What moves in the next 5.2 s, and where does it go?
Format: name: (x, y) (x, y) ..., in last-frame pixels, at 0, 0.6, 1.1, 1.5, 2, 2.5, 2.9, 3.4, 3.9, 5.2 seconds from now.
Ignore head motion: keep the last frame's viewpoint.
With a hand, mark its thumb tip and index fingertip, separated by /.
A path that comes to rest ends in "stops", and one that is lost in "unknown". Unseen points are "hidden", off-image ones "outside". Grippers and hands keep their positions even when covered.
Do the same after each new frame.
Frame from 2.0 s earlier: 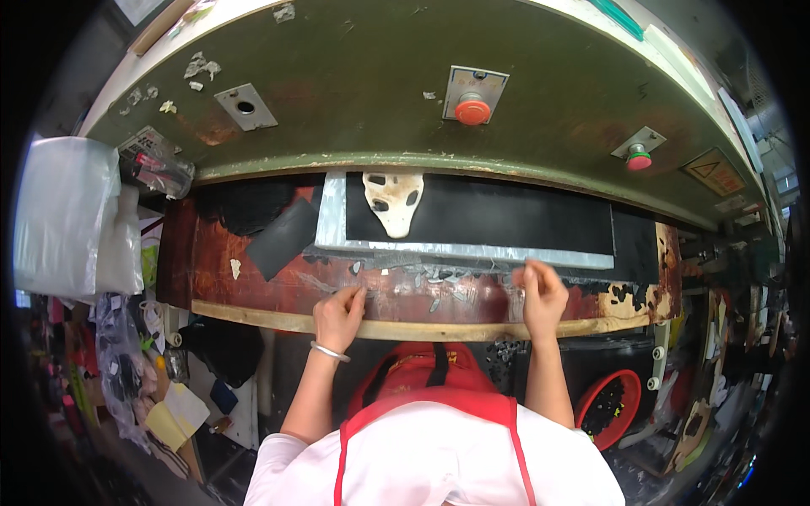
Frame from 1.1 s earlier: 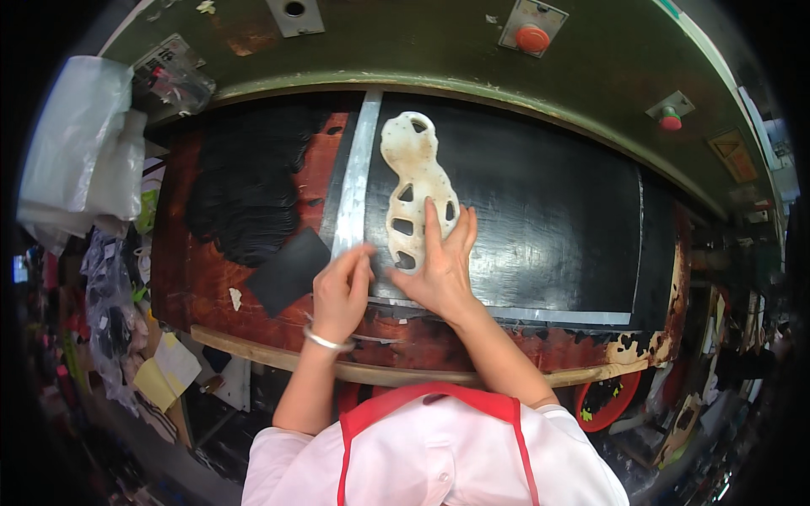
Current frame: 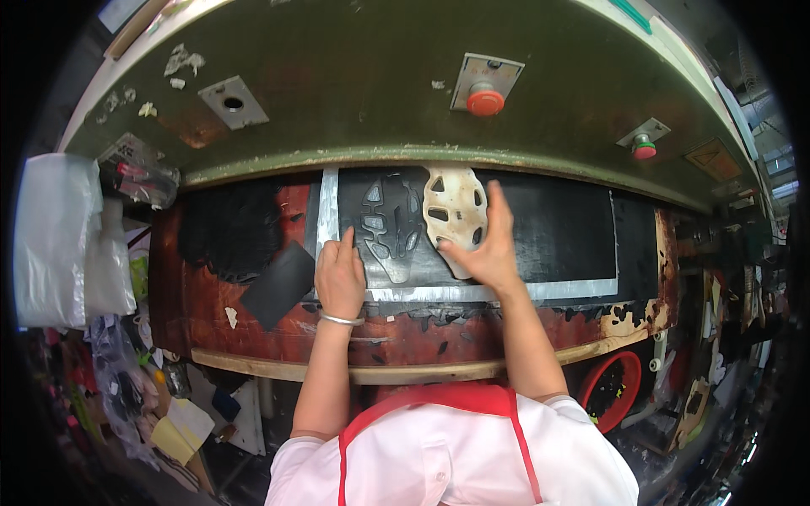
cream sole-shaped cutting die: (454, 202) (463, 196) (473, 188) (473, 188) (458, 253) (545, 278) (512, 236) (505, 181) (505, 181) (624, 305)
large black material sheet: (519, 230) (481, 182) (481, 182) (481, 182) (481, 182) (483, 273) (474, 259) (478, 192) (478, 192) (462, 262)
red-brown sliding press table: (430, 339) (450, 255) (457, 259) (449, 389) (449, 389) (449, 389) (449, 389) (457, 292) (462, 265) (463, 381)
left hand: (353, 257)/(349, 231) (370, 248)/(366, 243) (374, 270)/(369, 277) (419, 267)/(419, 252) (427, 372)/(422, 357) (397, 351)/(390, 316) (392, 322)/(387, 286) (386, 280)/(383, 258) (382, 255)/(381, 248) (423, 354)/(436, 325)
right hand: (457, 239)/(504, 185) (609, 138)/(659, 158) (524, 277)/(523, 275) (511, 245)/(520, 228) (443, 321)/(471, 268) (526, 340)/(565, 288) (490, 298)/(531, 250) (615, 146)/(661, 155) (578, 204)/(613, 197) (598, 359)/(629, 325)

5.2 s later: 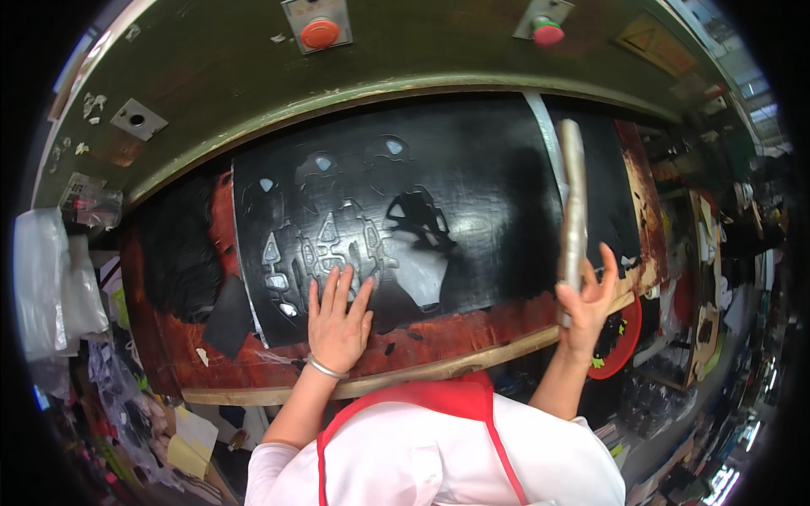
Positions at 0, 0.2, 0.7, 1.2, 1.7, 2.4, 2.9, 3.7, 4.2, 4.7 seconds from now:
cream sole-shaped cutting die: (573, 215) (617, 282) (604, 273) (485, 187) (487, 168) (468, 151) (453, 103) (453, 103) (456, 139) (503, 198)
large black material sheet: (405, 215) (408, 211) (389, 202) (389, 202) (389, 202) (389, 202) (389, 202) (389, 202) (389, 202) (367, 226)
red-brown sliding press table: (418, 345) (418, 345) (418, 345) (418, 345) (418, 345) (397, 315) (397, 237) (435, 182) (413, 357) (413, 357)
left hand: (366, 314)/(369, 280) (362, 311)/(365, 277) (359, 307)/(362, 275) (365, 292)/(368, 265) (512, 231)/(512, 218) (340, 341)/(340, 330) (310, 255)/(311, 251) (286, 232)/(279, 237) (337, 260)/(331, 246) (374, 348)/(386, 313)
right hand: (562, 289)/(597, 245) (633, 324)/(618, 288) (588, 314)/(590, 278) (474, 260)/(525, 228) (484, 250)/(519, 228) (463, 213)/(496, 184) (505, 54)/(578, 57) (436, 212)/(440, 213) (427, 197)/(459, 142) (506, 272)/(533, 223)

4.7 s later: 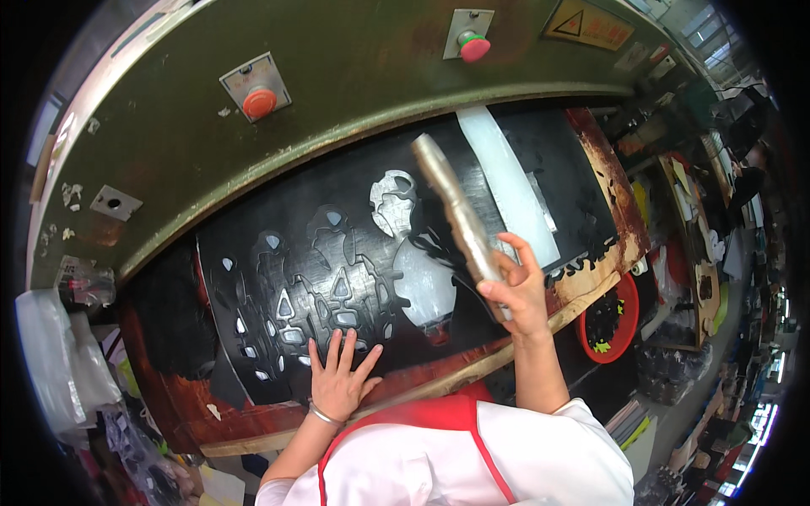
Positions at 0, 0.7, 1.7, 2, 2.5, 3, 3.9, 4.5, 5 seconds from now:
cream sole-shaped cutting die: (458, 221) (488, 218) (420, 131) (420, 131) (420, 131) (442, 173) (554, 224) (583, 256) (581, 266)
large black material sheet: (348, 266) (355, 267) (336, 197) (336, 197) (336, 197) (336, 197) (383, 280) (416, 279) (434, 282)
red-brown sliding press table: (411, 386) (411, 386) (371, 255) (371, 236) (377, 243) (401, 340) (487, 383) stops
left hand: (375, 382)/(378, 347) (362, 375)/(376, 347) (315, 283)/(309, 271) (301, 267)/(299, 264) (322, 297)/(314, 289) (346, 362)/(345, 356) (446, 386)/(456, 354) (490, 352)/(503, 329) (433, 187)/(442, 200)
right hand: (479, 289)/(498, 235) (493, 295)/(523, 246) (429, 55)/(503, 35) (441, 86)/(501, 64) (424, 250)/(426, 239) (469, 196)/(486, 204) (568, 275)/(561, 231) (567, 308)/(590, 271) (460, 363)/(473, 316)

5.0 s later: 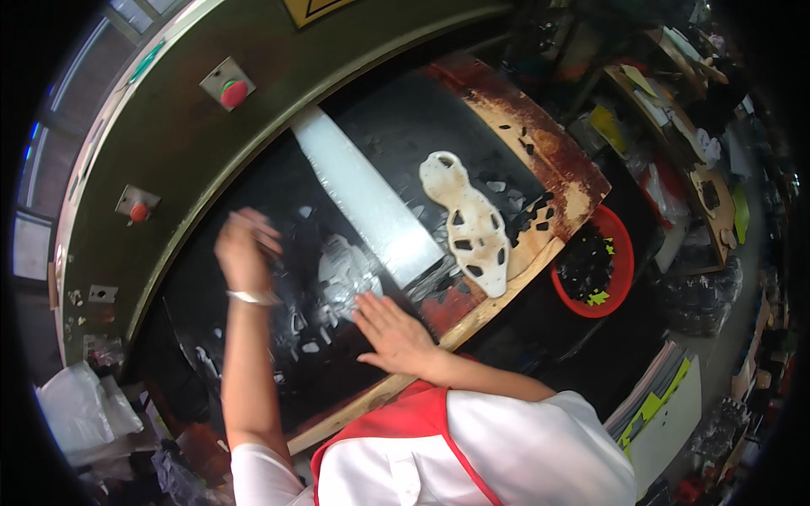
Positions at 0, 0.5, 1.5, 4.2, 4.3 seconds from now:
bunch of black cut-out pieces: hidden (273, 297) (277, 318) (243, 364) (243, 365)
left hand: (240, 218)/(259, 222) (317, 336)/(322, 321) (315, 326)/(321, 321) (282, 398)/(280, 387) (279, 396)/(277, 385)
right hand: (359, 357)/(355, 309) (371, 368)/(374, 350) (325, 334)/(332, 347) (288, 386)/(294, 393) (287, 387)/(294, 395)

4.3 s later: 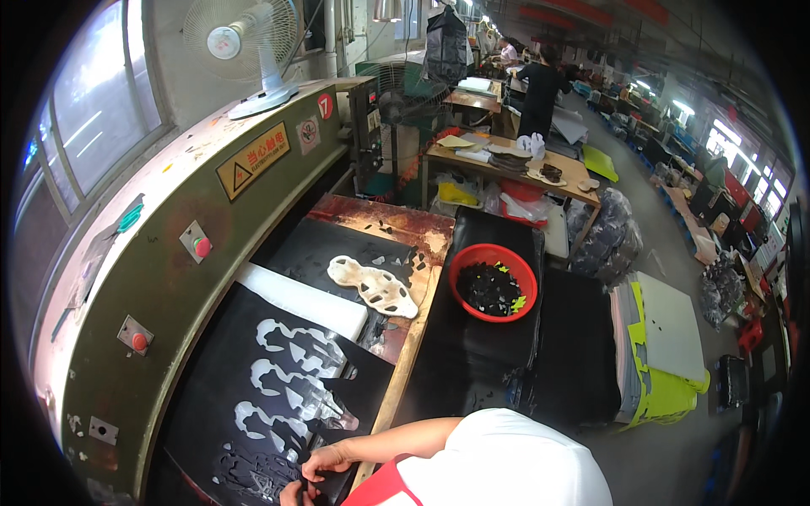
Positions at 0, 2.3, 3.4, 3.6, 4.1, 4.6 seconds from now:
large black material sheet: (259, 392) (254, 428) (242, 433) (242, 433) (265, 419) (248, 427)
bunch of black cut-out pieces: (259, 474) hidden (247, 499) (248, 496) hidden hidden
left hand: (305, 494)/(298, 484) (159, 495)/(147, 482) (283, 501)/(277, 495) (276, 502)/(274, 496) unknown
right hand: (308, 482)/(318, 487) outside (304, 504)/outside (305, 505)/outside (315, 485)/(329, 488) (337, 447)/(328, 448)

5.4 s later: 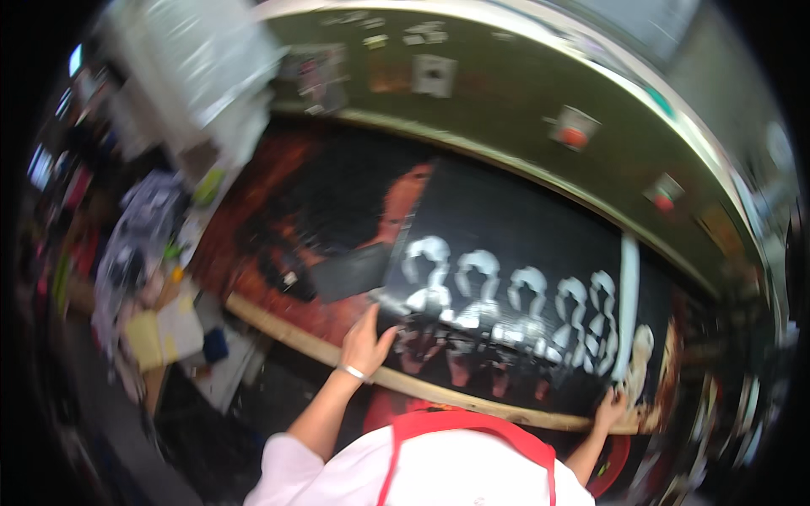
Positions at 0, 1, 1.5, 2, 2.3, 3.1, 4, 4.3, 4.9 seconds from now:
cream sole-shaped cutting die: (639, 362) (636, 373) (634, 371) (652, 379) (621, 323) (478, 221) (481, 197) (482, 188) (475, 216)
large black material sheet: (509, 278) (510, 287) (515, 311) (523, 302) (520, 287) (530, 281) (533, 258) stops
red-brown sliding press table: (443, 386) (443, 386) (443, 386) (443, 386) (443, 386) (443, 386) (482, 288) (477, 297) (453, 350)
left hand: (388, 327)/(374, 306) (366, 244)/(364, 241) (388, 272)/(376, 252) (420, 256)/(404, 244) (428, 272)/(419, 252) (436, 248)/(433, 227) (442, 219)/(434, 225) (434, 243)/(427, 246) (418, 315)/(408, 325)
right hand: (609, 386)/(616, 384) (597, 403)/(624, 398) (605, 402)/(641, 376) (660, 401)/(650, 378) (614, 382)/(621, 338) (470, 259)/(505, 222) (638, 267)/(653, 276) (637, 310)/(630, 322) (456, 263)/(490, 212)

